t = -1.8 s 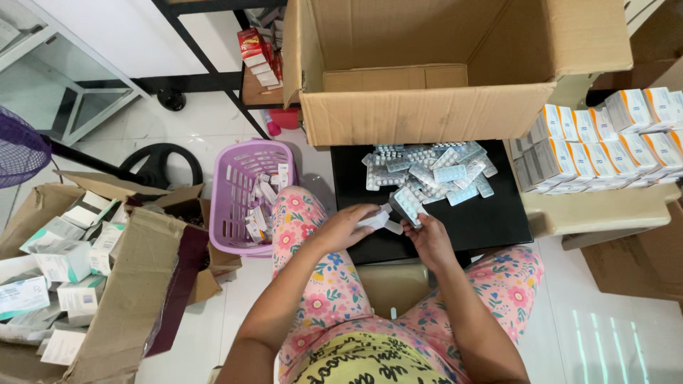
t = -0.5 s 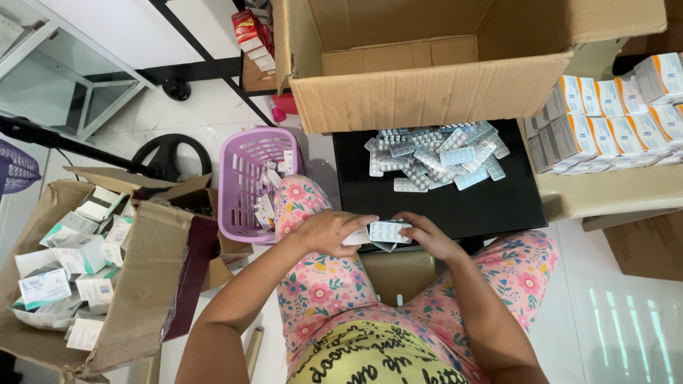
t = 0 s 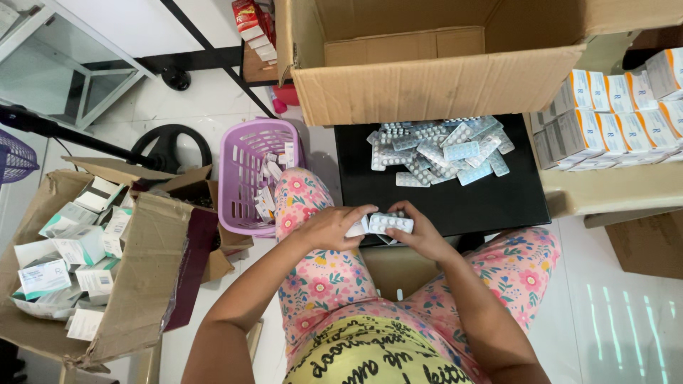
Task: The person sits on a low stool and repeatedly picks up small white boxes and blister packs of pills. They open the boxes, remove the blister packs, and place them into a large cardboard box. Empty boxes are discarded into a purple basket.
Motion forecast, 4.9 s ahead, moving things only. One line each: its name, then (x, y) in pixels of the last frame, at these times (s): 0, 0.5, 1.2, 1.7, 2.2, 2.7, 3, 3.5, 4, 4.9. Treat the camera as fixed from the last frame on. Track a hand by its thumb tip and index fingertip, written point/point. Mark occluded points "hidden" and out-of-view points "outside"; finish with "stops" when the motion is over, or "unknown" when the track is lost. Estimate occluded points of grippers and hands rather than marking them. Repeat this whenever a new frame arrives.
small white and orange medicine box: (357, 227) (355, 227) (361, 200) (370, 172) (370, 172) (370, 172) (370, 172) (370, 172) (370, 172) (394, 174)
stack of blister packs: (391, 225) (390, 236) (405, 213) (429, 189) (421, 196) (426, 204) (424, 208) (419, 208) (418, 203) (446, 185)
left hand: (359, 238)/(374, 208) (354, 238)/(370, 209) (353, 213)/(369, 184) (422, 196)/(421, 157) (428, 206)/(428, 181) (435, 216)/(432, 183) (434, 223)/(436, 186) (432, 212)/(433, 196) (430, 205)/(432, 193) (411, 201)/(412, 152)
right hand: (388, 232)/(389, 215) (384, 243)/(381, 222) (404, 216)/(400, 199) (445, 192)/(428, 186) (440, 194)/(423, 194) (438, 200)/(425, 198) (440, 200)/(422, 192) (436, 193)/(412, 187) (434, 201)/(420, 198) (460, 181)/(444, 182)

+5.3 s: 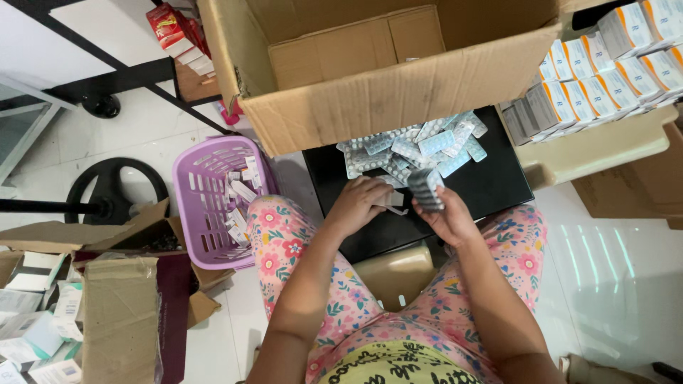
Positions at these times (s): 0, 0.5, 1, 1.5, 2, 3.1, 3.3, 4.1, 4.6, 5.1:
small white and orange medicine box: (388, 198) (377, 201) (368, 193) (362, 196) (396, 203) (409, 197) (402, 199) (400, 200) (406, 203) (410, 205)
stack of blister packs: (426, 189) (403, 209) (397, 212) (393, 211) hidden hidden hidden hidden hidden hidden
left hand: (384, 211)/(390, 187) (376, 214)/(388, 189) (378, 215)/(389, 198) (377, 219)/(387, 202) (401, 217)/(409, 195) (408, 211)/(397, 192) (405, 207)/(394, 189) (403, 206)/(405, 188) (411, 213)/(412, 201) (409, 214)/(408, 200)
right hand: (438, 185)/(421, 189) (402, 210)/(398, 203) (396, 214)/(397, 204) (393, 214)/(397, 204) (414, 191)/(411, 179) (452, 192)/(436, 182) (419, 212)/(426, 188) (419, 208)/(424, 198) (423, 204)/(426, 196) (426, 203)/(426, 196)

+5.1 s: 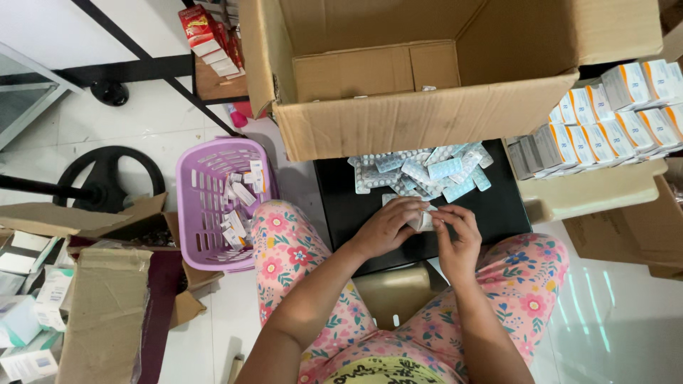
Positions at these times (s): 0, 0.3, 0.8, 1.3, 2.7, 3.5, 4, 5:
small white and orange medicine box: (424, 220) (425, 223) (414, 213) (606, 119) (603, 110) hidden hidden hidden
large open cardboard box: (414, 62) (414, 62) (414, 62) (414, 62) (414, 62) (414, 62) (414, 62) (458, 120)
left hand: (417, 230)/(418, 216) (425, 237)/(425, 216) (421, 221)/(410, 192) (579, 127)/(613, 102) (609, 130)/(615, 72) (639, 117)/(660, 54) (519, 116)/(514, 66) (413, 226)/(414, 215)
right hand: (435, 221)/(435, 214) (436, 214)/(436, 212) (430, 207)/(429, 195) (630, 195)/(623, 191) (591, 193)/(589, 192) (586, 194)/(584, 191) (571, 178)/(573, 178) (351, 142)/(342, 102)

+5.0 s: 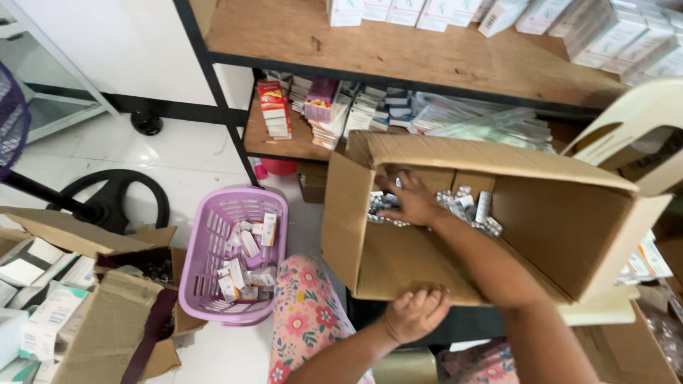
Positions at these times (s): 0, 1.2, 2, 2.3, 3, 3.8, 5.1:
large open cardboard box: (486, 219) (486, 225) (487, 221) (491, 219) (494, 216) (494, 215) (481, 161)
loose handful of blister packs: (384, 204) (384, 204) (411, 199) (394, 202) (396, 202) (396, 204) (615, 280)
left hand: (443, 302)/(445, 292) (444, 293)/(448, 293) (440, 291)/(444, 293) (441, 289)/(446, 289) (441, 289)/(447, 290) (441, 290)/(446, 290) (492, 219)/(486, 199)
right hand: (384, 216)/(382, 181) (371, 206)/(361, 190) (360, 212)/(360, 194) (396, 204)/(389, 188) (411, 222)/(408, 192) (412, 220)/(409, 194) (615, 288)/(630, 271)

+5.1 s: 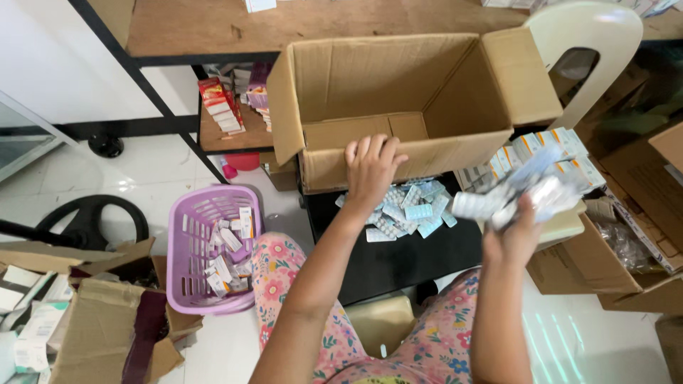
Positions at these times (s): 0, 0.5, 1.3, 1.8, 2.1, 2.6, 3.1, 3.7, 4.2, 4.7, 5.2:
loose handful of blister packs: (523, 192) (384, 202) (383, 208) (371, 202) stops
small white and orange medicine box: hidden hidden hidden hidden hidden hidden hidden (227, 281) (215, 259) (291, 235) (354, 245)
left hand: (409, 157)/(399, 140) (369, 211)/(352, 194) (391, 224)/(360, 196) (384, 225)/(363, 193) (269, 245)/(272, 233) (205, 267)/(200, 265) (235, 250)/(235, 246) (235, 257)/(232, 254) (207, 265)/(186, 246) (276, 252)/(275, 212) (359, 261)/(355, 233)
right hand: (523, 199)/(536, 183) (416, 185)/(416, 187) (406, 190)/(406, 188) (403, 216)/(416, 207) (308, 226)/(307, 215) (197, 208)/(194, 204) (190, 202)/(189, 201) (195, 203)/(194, 201) (198, 205)/(194, 203) (295, 230)/(290, 219) (376, 244)/(378, 233)

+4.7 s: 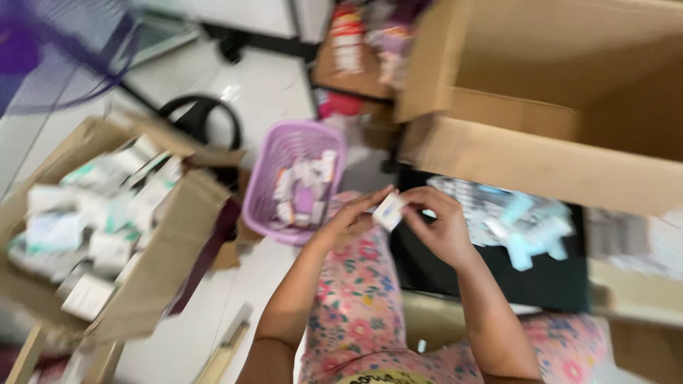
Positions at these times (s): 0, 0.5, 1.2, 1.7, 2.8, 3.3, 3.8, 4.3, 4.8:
small white and orange medicine box: (388, 211) (448, 243) (438, 238) (443, 234) (425, 225) (416, 216) (419, 210) stops
single blister pack: hidden (521, 253) (521, 253) (521, 253) (521, 253) (516, 252) (472, 232) (453, 210) (463, 229)
left hand: (377, 226)/(389, 186) (448, 262)/(454, 232) (438, 247)/(453, 223) (453, 229)/(459, 222) (431, 226)/(443, 212) (450, 235)/(455, 213) (476, 233)/(488, 231) (462, 208)/(466, 210) (472, 229)/(473, 233)
right hand: (407, 212)/(406, 199) (477, 254)/(484, 243) (471, 256)/(464, 241) (461, 254)/(458, 237) (479, 250)/(475, 231) (507, 261)/(528, 252) (477, 262)/(482, 248) (506, 233)/(506, 228) (504, 224)/(516, 211)

